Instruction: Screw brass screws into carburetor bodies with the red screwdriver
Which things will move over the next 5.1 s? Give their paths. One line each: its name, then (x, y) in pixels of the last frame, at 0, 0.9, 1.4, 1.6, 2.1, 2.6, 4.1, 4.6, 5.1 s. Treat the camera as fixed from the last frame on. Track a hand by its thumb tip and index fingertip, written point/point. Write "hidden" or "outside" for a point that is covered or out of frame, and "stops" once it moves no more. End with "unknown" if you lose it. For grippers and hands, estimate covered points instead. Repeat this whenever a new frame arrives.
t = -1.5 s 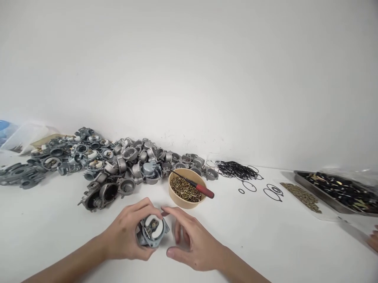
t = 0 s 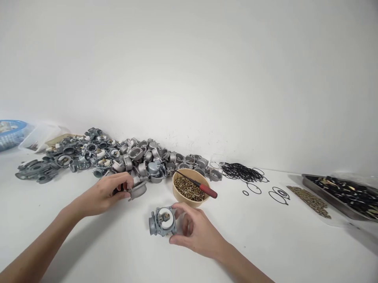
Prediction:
gray carburetor body with white float: (163, 222) (163, 219) (158, 223) (159, 223) (157, 216) (158, 215) (157, 220) (160, 221) (160, 220)
silver carburetor bowl cover: (137, 189) (178, 200) (169, 220) (171, 221) (169, 213) (170, 214) (165, 213) stops
small brass screw: hidden hidden hidden hidden hidden hidden (186, 191) (180, 206) (175, 207)
small brass screw: hidden hidden hidden hidden hidden hidden (156, 209) (155, 220) (157, 222)
left hand: (129, 188)/(128, 192) (164, 237)/(163, 203) (162, 239)/(167, 199) (161, 238)/(165, 199) (164, 232)/(164, 194) (163, 234)/(164, 193) (151, 209)/(158, 211) (152, 216)/(157, 223) (153, 221)/(159, 227)
right hand: (169, 240)/(171, 211) (181, 212)/(182, 196) (178, 222)/(172, 209) (192, 196)/(185, 196) (178, 190)/(185, 192) (188, 185)/(184, 190) (192, 195)/(187, 194) (183, 204)/(181, 206) (179, 207)/(174, 210)

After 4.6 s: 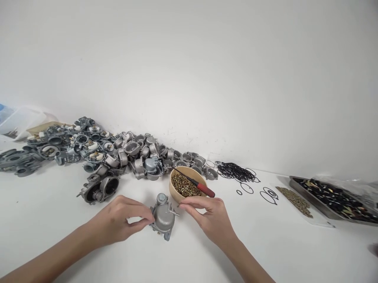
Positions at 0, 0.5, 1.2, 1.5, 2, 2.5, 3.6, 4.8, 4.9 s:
gray carburetor body with white float: (158, 223) (158, 222) (159, 223) (159, 223) (160, 224) (159, 226) (156, 224) (145, 221) (146, 223)
silver carburetor bowl cover: (164, 215) (164, 215) (164, 214) (165, 214) (165, 216) (164, 217) (169, 222) (160, 218) (161, 220)
red-handled screwdriver: (201, 186) (201, 186) (201, 186) (201, 186) (201, 186) (201, 186) (219, 177) (182, 182) (183, 182)
small brass screw: (179, 206) (173, 207) (174, 207) (175, 207) (176, 211) (176, 220) hidden (168, 225) (169, 227)
left hand: (149, 217)/(155, 225) (150, 222)/(157, 229) (151, 220)/(158, 228) (152, 220)/(158, 228) (153, 223)/(158, 227) (153, 229)/(156, 214) (164, 240)/(170, 208) (158, 234)/(169, 207) (158, 235)/(169, 210)
right hand: (182, 204)/(180, 207) (178, 207)/(172, 210) (178, 207)/(175, 209) (178, 207)/(175, 210) (178, 211)/(174, 213) (179, 219)/(178, 222) (214, 174)/(210, 169) (198, 187)/(190, 175) (197, 186)/(189, 175)

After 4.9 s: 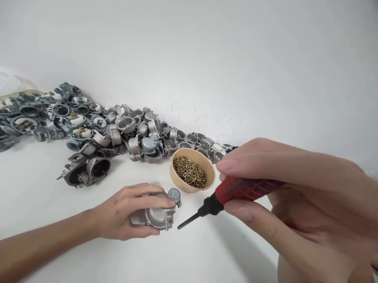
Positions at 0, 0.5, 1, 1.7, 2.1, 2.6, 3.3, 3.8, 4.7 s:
red-handled screwdriver: (223, 194) (218, 194) (214, 202) (213, 205) (212, 210) (218, 214) (214, 218) (210, 214) hidden
left hand: (157, 230)/(172, 202) (160, 233)/(174, 204) (162, 234)/(176, 205) (161, 234)/(176, 204) (161, 233)/(176, 205) (161, 233)/(177, 204) (163, 233)/(177, 206) (163, 236)/(176, 205) (159, 236)/(175, 208)
right hand: (228, 185)/(220, 166) (215, 192)/(211, 172) (235, 196)/(204, 173) (225, 200)/(211, 157) (225, 196)/(202, 173) unknown

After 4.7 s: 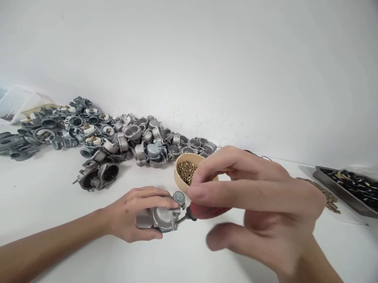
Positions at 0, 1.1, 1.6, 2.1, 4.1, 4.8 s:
gray carburetor body with white float: (146, 219) (146, 218) (146, 220) (145, 220) (146, 218) (157, 220)
silver carburetor bowl cover: (166, 216) (165, 216) (164, 219) (159, 220) (163, 220) (165, 204)
red-handled screwdriver: (199, 209) (197, 206) (198, 206) hidden (205, 211) (206, 166)
left hand: (162, 235)/(176, 208) (162, 233)/(177, 207) (161, 232)/(175, 206) (158, 231)/(172, 211) (160, 236)/(171, 205) (165, 216)/(170, 194)
right hand: (199, 221)/(190, 197) (197, 209)/(188, 193) (194, 210)/(172, 190) unknown

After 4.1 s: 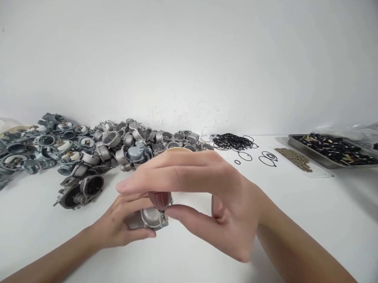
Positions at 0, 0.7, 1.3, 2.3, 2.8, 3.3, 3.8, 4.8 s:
gray carburetor body with white float: (136, 219) (145, 218) (128, 229) (123, 221) (123, 222) (126, 226) (130, 198) (127, 207)
silver carburetor bowl cover: (153, 217) (151, 201) (147, 216) (143, 212) (143, 212) (144, 212) (145, 197) (142, 207)
red-handled screwdriver: (160, 198) (178, 156) (192, 184) (192, 186) (191, 185) (192, 189) (191, 178) (190, 186)
small brass screw: hidden hidden (148, 228) (142, 218) (143, 217) (147, 224) (145, 220) (139, 211)
left hand: (153, 232)/(159, 201) (150, 213)/(156, 190) (140, 225)/(155, 211) (135, 207)/(150, 205) (135, 206)/(149, 204) (142, 215)/(154, 203) (146, 203)/(149, 186) (143, 195)/(148, 196)
right hand: (162, 196)/(120, 189) (174, 158)/(176, 143) (190, 187)/(194, 179) (196, 182)/(192, 180) (195, 178)/(193, 177) (194, 189)/(189, 187) (191, 176)/(190, 176) (191, 176)/(188, 184)

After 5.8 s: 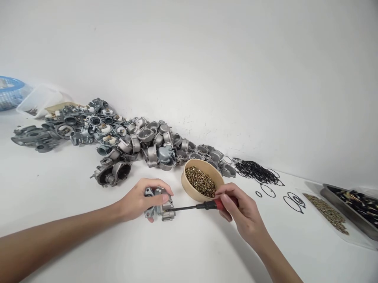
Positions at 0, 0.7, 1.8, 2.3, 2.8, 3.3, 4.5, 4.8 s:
gray carburetor body with white float: (154, 204) (154, 203) (159, 213) (158, 204) stops
red-handled screwdriver: (217, 204) (217, 202) (233, 200) (227, 198) (224, 197) (224, 195) (222, 195) (220, 196)
left hand: (172, 196)/(171, 198) (172, 196)/(171, 197) (169, 226)/(180, 203) (165, 228)/(171, 196) (167, 226)/(171, 195) (165, 226)/(167, 193) (170, 222)/(168, 193) (169, 221)/(167, 193)
right hand: (221, 193)/(216, 198) (221, 201)/(218, 193) (238, 189)/(234, 196) (230, 186)/(228, 195) (227, 186)/(224, 194) (229, 186)/(226, 193) (223, 193)/(220, 189) (226, 190)/(219, 193)

